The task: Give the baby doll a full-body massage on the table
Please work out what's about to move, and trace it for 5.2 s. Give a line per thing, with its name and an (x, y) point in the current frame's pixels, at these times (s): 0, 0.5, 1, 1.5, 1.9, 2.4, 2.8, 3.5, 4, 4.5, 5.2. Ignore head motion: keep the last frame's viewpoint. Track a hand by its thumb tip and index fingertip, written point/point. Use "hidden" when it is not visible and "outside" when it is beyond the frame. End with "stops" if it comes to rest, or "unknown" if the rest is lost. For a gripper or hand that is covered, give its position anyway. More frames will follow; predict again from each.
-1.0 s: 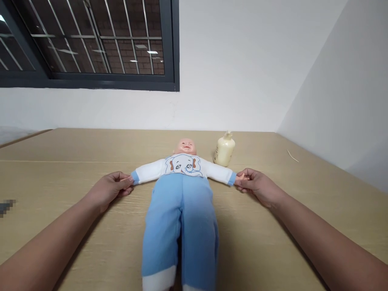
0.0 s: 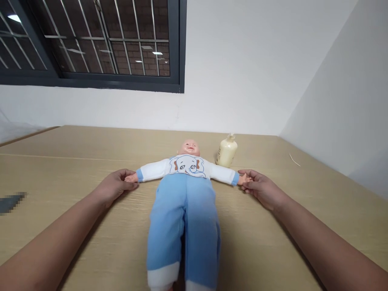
left hand: (140, 186)/(139, 178) (138, 173)/(135, 178) (138, 184)/(138, 177) (139, 174)/(134, 179) (139, 174)/(138, 173) (138, 178)/(138, 176) (131, 187)/(121, 190) (125, 182)/(121, 183) (129, 172)/(124, 173) (130, 173)/(125, 175) (219, 197)/(212, 186)
right hand: (241, 186)/(238, 174) (242, 175)/(246, 181) (241, 184)/(243, 181) (241, 180)/(241, 175) (241, 177)/(240, 172) (242, 176)/(240, 171) (242, 176)/(240, 171) (241, 178)/(241, 173) (241, 178)/(240, 174) (240, 177)/(240, 173) (222, 205)/(219, 195)

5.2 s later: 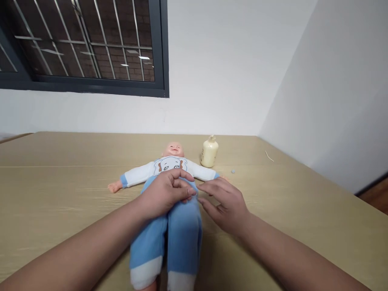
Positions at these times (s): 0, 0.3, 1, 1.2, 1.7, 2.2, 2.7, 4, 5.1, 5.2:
left hand: (196, 192)/(191, 183) (200, 195)/(197, 188) (199, 202)/(200, 193) (199, 203)/(200, 194) (198, 197)/(197, 193) (135, 175)/(131, 164) (121, 183)/(115, 190) (122, 177)/(117, 182) stops
right hand: (200, 199)/(197, 190) (199, 198)/(196, 198) (240, 167)/(237, 168) (238, 171)/(235, 172) (239, 168)/(237, 164) (218, 181)/(219, 177) (219, 180)/(222, 180) (221, 175)/(224, 177) (219, 174)/(223, 177) (221, 171)/(223, 175)

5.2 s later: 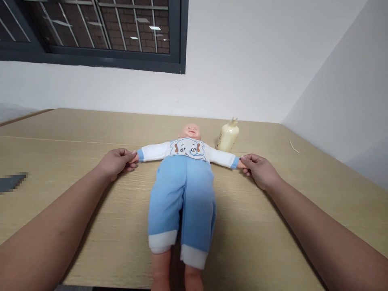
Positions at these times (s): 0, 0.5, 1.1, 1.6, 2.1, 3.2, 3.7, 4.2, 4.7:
baby doll in blue and white outfit: (186, 173) (185, 172) (186, 173) (185, 174) (185, 174) (184, 182) (185, 179) (187, 176) (183, 174)
left hand: (140, 155)/(134, 159) (141, 162)/(139, 158) (141, 156)/(137, 159) (143, 166)/(140, 158) (142, 160)/(139, 156) (158, 149)/(158, 139) (181, 167)/(186, 153) unknown
right hand: (240, 159)/(241, 164) (239, 167)/(239, 165) (238, 161)/(241, 165) (239, 165)/(239, 164) (236, 170)/(239, 165) (228, 156)/(229, 145) (194, 174)/(193, 159) (229, 146)/(231, 141) (215, 155)/(220, 144)

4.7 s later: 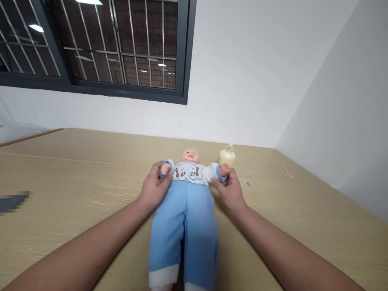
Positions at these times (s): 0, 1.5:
left hand: (170, 176)/(166, 165) (159, 168)/(156, 169)
right hand: (214, 179)/(218, 168) (221, 174)/(225, 167)

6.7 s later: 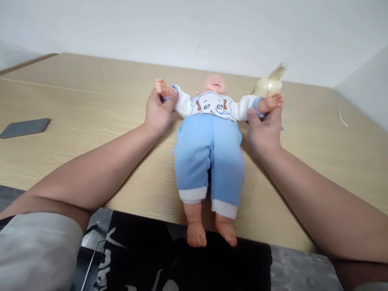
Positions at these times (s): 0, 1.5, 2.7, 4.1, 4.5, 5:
left hand: (179, 94)/(175, 94) (183, 100)/(178, 93) (169, 94)/(168, 98) (169, 98)/(167, 102) (170, 109)/(161, 115) (184, 156)/(208, 150)
right hand: (248, 114)/(259, 99) (242, 116)/(258, 95) (266, 105)/(263, 103) (270, 101)/(269, 101) (273, 103)/(269, 104) (274, 101)/(268, 103)

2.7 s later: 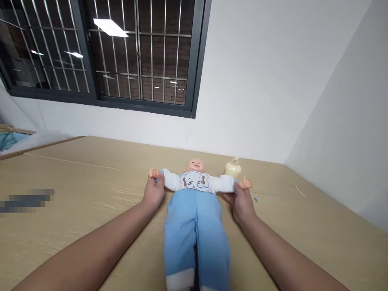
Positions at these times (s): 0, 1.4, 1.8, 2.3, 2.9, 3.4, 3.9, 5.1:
left hand: (164, 174)/(163, 175) (164, 176)/(162, 178) (164, 184)/(156, 189) (172, 231)/(193, 225) (182, 254)/(207, 244) (184, 208)/(193, 200) (178, 278)/(208, 272) (186, 222)/(203, 211)
right hand: (233, 183)/(232, 180) (235, 180)/(235, 178) (238, 181)/(237, 181) (238, 180)/(236, 179) (205, 202)/(224, 173) (204, 208)/(210, 178) (239, 179)/(239, 177) (208, 203)/(214, 178)

